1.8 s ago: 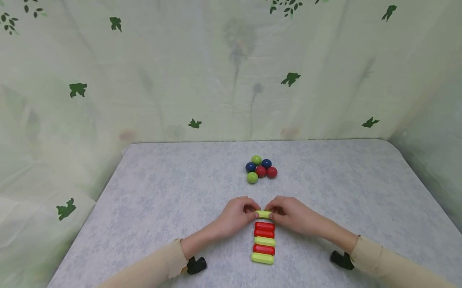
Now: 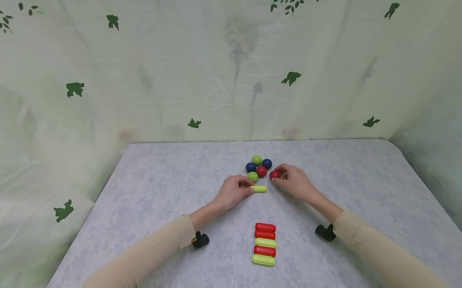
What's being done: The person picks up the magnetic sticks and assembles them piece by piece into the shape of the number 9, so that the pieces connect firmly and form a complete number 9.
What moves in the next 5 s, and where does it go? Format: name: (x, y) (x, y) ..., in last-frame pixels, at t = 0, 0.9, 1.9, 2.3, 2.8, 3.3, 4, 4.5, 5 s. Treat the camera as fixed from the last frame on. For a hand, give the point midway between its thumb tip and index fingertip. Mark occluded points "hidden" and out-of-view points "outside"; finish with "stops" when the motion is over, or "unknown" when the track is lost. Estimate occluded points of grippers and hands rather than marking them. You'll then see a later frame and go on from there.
red magnetic stick: (266, 227) (266, 227) (266, 227) (266, 227) (266, 227) (268, 227) (248, 201) (239, 194) (244, 195)
red magnetic ball: (275, 176) (272, 186) stops
left hand: (247, 187) (244, 181) (239, 181) (241, 184) (259, 219) (261, 226) (243, 199) (233, 190) (238, 192)
right hand: (267, 176) (264, 187) stops

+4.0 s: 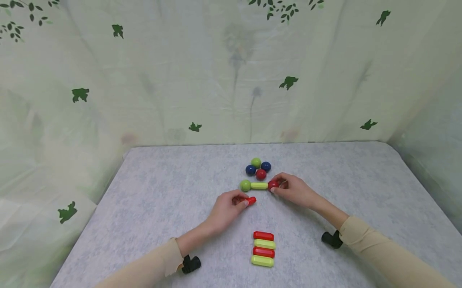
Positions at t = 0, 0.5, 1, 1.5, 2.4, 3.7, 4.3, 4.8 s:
red magnetic stick: (248, 202) (239, 196) (244, 197) stops
blue magnetic ball: (250, 170) (250, 170) (250, 170) (250, 170) (251, 170) (240, 202) (242, 212) (243, 213)
left hand: (242, 201) (232, 192) (237, 194) (237, 194) (244, 167) (234, 202) (237, 211) (237, 212)
right hand: (265, 187) (265, 186) (265, 186) (265, 186) (265, 186) (265, 187) (258, 187) (237, 198)

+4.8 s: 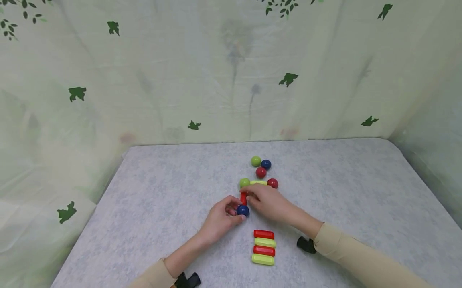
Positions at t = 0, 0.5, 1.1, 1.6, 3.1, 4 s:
red magnetic stick: (264, 234) (264, 234) (264, 234) (264, 234) (258, 214) (258, 209)
right hand: (237, 196) (235, 198) (238, 198) (243, 206) (252, 214) (258, 225)

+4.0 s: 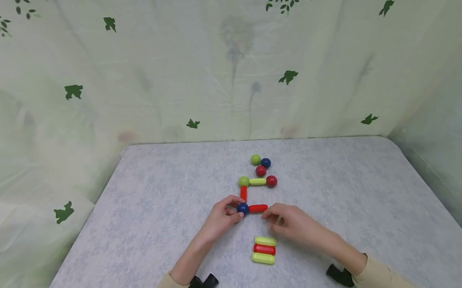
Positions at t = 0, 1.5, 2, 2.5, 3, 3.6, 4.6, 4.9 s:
yellow-green magnetic stick: (265, 241) (275, 197) stops
blue magnetic ball: (266, 163) (266, 163) (266, 163) (266, 163) (266, 163) (268, 163) (284, 198) (277, 208)
right hand: (258, 224) (268, 195) (268, 190) (271, 187) (266, 165) (261, 163) (276, 198) (270, 209)

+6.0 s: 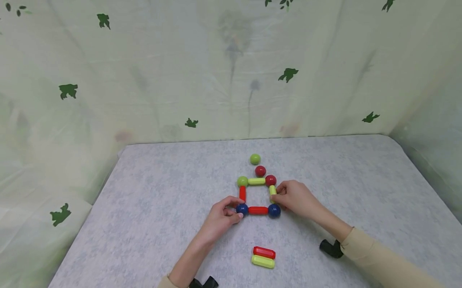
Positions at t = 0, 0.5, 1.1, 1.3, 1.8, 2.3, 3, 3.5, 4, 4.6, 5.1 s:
red magnetic stick: (264, 252) (264, 252) (264, 252) (264, 252) (264, 252) (265, 250) (276, 227) stops
red magnetic ball: (261, 171) (261, 171) (261, 171) (261, 171) (261, 171) (261, 171) (261, 171) (261, 171) (261, 171) (261, 170) (271, 170)
right hand: (266, 198) (267, 198) (267, 196) (271, 196) (266, 240) (254, 249) (270, 226) (277, 206) (264, 172) (251, 169) (262, 169)

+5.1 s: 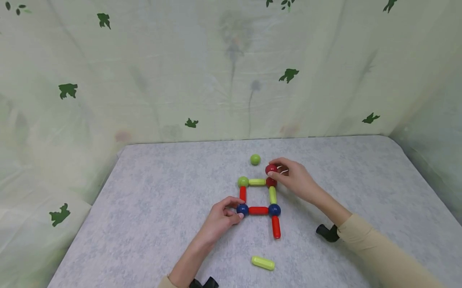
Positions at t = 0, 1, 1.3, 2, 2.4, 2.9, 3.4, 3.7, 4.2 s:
yellow-green magnetic stick: (263, 262) (263, 262) (263, 262) (263, 262) (263, 262) (263, 262) (263, 257) (258, 247) (261, 246)
red magnetic ball: (271, 170) (286, 232) (283, 247) stops
left hand: (237, 209) (237, 208) (237, 208) (237, 209) (237, 207) (249, 241) (253, 258) (248, 251) (248, 247)
right hand: (262, 170) (277, 234) (272, 247) stops

